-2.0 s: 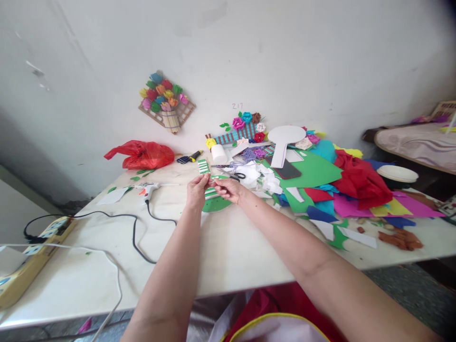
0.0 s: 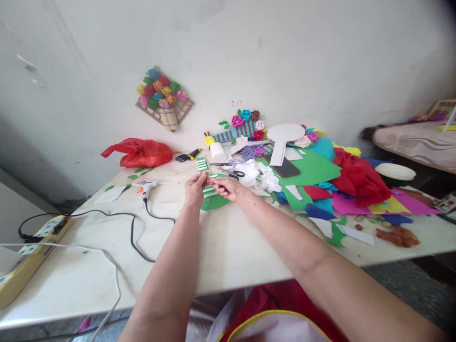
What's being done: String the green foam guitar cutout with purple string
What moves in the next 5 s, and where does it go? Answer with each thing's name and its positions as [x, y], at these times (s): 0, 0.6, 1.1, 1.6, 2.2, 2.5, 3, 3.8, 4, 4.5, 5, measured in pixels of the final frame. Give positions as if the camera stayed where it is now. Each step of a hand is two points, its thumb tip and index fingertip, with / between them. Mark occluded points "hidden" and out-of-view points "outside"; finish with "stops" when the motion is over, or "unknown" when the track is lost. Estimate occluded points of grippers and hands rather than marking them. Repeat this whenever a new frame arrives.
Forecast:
purple string: [209, 178] [209, 178] [209, 178] [210, 177] [209, 178] [208, 178] [213, 177] [220, 174] [214, 170] [207, 167] [200, 171]
left hand: [207, 173]/[208, 175] [209, 174]/[209, 177] [209, 173]/[209, 177] [209, 174]/[208, 177] [209, 174]/[208, 176] [207, 174]/[208, 176] [213, 177]/[213, 180] [214, 179]/[217, 179] [206, 178]/[206, 170] [195, 180]/[195, 169] [179, 182]/[180, 178]
right hand: [211, 180]/[211, 183] [213, 175]/[212, 185] [210, 176]/[213, 184] [211, 176]/[212, 184] [214, 174]/[213, 185] [216, 175]/[213, 185] [216, 182]/[209, 173] [222, 159]/[224, 161] [224, 163]/[225, 166] [220, 160]/[219, 162] [229, 146]/[227, 149]

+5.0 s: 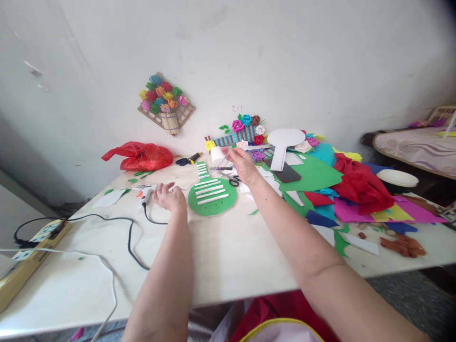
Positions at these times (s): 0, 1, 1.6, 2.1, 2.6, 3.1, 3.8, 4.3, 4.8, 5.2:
green foam guitar cutout: [210, 191] [210, 191] [210, 191] [210, 191] [210, 191] [210, 191] [211, 189] [212, 188] [201, 184] [195, 182]
purple string: [200, 176] [215, 176] [217, 177] [224, 185] [239, 207] [247, 206] [246, 210] stops
left hand: [179, 187]/[180, 183] [206, 179]/[208, 179] [209, 183]/[214, 183] [222, 193]/[228, 196] [218, 198]/[228, 193] [186, 181]/[187, 184] unknown
right hand: [230, 151]/[227, 154] [222, 168]/[225, 173] [228, 176]/[225, 175] [229, 164]/[234, 166] [250, 155]/[246, 161] [248, 153]/[247, 156] [234, 179]/[234, 182] [234, 173]/[234, 182] unknown

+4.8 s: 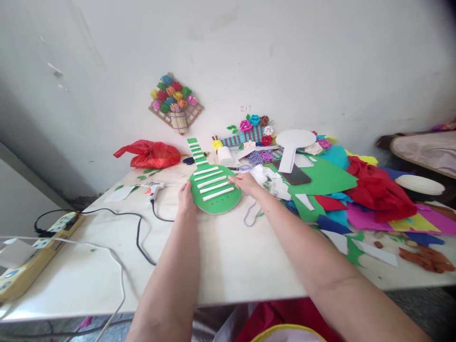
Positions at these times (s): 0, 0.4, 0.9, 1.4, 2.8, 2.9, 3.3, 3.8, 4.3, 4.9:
green foam guitar cutout: [212, 183] [206, 181] [204, 181] [203, 180] [204, 180] [202, 180] [202, 180] [204, 180] [207, 179] [215, 162]
left hand: [191, 180]/[195, 179] [187, 181]/[190, 179] [184, 181]/[186, 179] stops

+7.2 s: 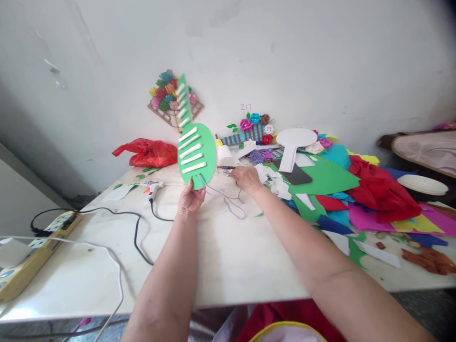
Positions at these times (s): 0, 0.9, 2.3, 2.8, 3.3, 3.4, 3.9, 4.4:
green foam guitar cutout: [194, 148] [176, 149] [188, 156] [196, 155] [199, 154] [200, 154] [210, 155] [205, 155]
purple string: [229, 199] [222, 184] [219, 189] [221, 189] [220, 189] [220, 189] [217, 193] [223, 191]
left hand: [191, 179]/[196, 173] [182, 178]/[191, 172] [188, 179]/[193, 179] [190, 179]/[197, 179] [191, 179]/[198, 180] [191, 179]/[198, 181] [196, 180]/[200, 183] [193, 180]/[201, 179]
right hand: [233, 173]/[233, 176] [252, 170]/[249, 170] [246, 160]/[248, 163] [239, 164]/[238, 166] [243, 157]/[242, 160] [241, 159]/[241, 162] [215, 185]/[220, 182] [229, 174]/[235, 174]

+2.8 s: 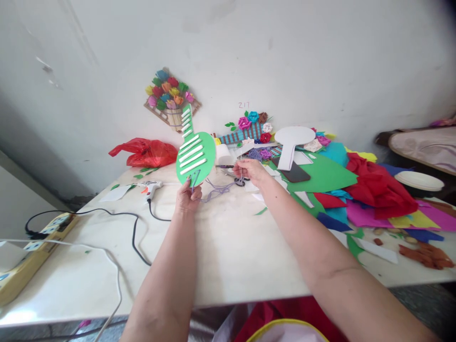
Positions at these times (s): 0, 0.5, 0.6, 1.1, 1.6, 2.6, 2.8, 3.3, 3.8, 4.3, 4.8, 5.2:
green foam guitar cutout: [194, 154] [196, 153] [198, 153] [207, 154] [203, 154] [200, 155] [202, 154] [225, 163] [222, 158] [217, 158] [211, 157] [206, 152]
purple string: [219, 188] [218, 188] [218, 188] [214, 192] [221, 190] [225, 191] [225, 191] [236, 193] [224, 195] [223, 193] [222, 192] [218, 189]
left hand: [188, 178]/[195, 179] [189, 178]/[196, 180] [189, 179]/[197, 180] [194, 179]/[198, 183] [191, 179]/[199, 178] [191, 176]/[198, 182] [194, 177]/[199, 183] [207, 184]/[204, 191] [207, 183]/[208, 195] [204, 181]/[202, 186] [200, 178]/[198, 185] [194, 177]/[196, 182]
right hand: [237, 163]/[236, 165] [241, 155]/[240, 158] [239, 158]/[240, 161] [213, 184]/[219, 181] [227, 173]/[234, 173] [248, 163]/[246, 167] [243, 165]/[245, 173] [244, 155]/[249, 164] [241, 154]/[247, 162] [250, 152]/[242, 165] [228, 171]/[227, 176] [222, 172]/[218, 178]

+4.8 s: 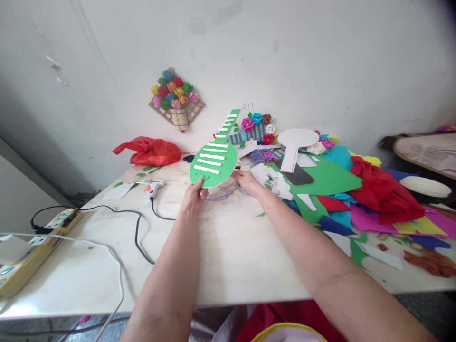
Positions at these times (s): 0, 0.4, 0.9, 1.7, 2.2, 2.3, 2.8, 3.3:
green foam guitar cutout: [214, 157] [210, 152] [212, 152] [226, 155] [226, 155] [226, 155] [214, 141] [206, 139]
purple string: [224, 192] [221, 189] [221, 190] [221, 198] [221, 196] [221, 195] [214, 191] [215, 190]
right hand: [231, 172]/[230, 177] [225, 172]/[221, 178] [222, 175]/[222, 179] [221, 183]/[220, 181] [221, 181]/[214, 178] [220, 182]/[215, 182] [217, 178]/[211, 176] [216, 177]/[209, 175]

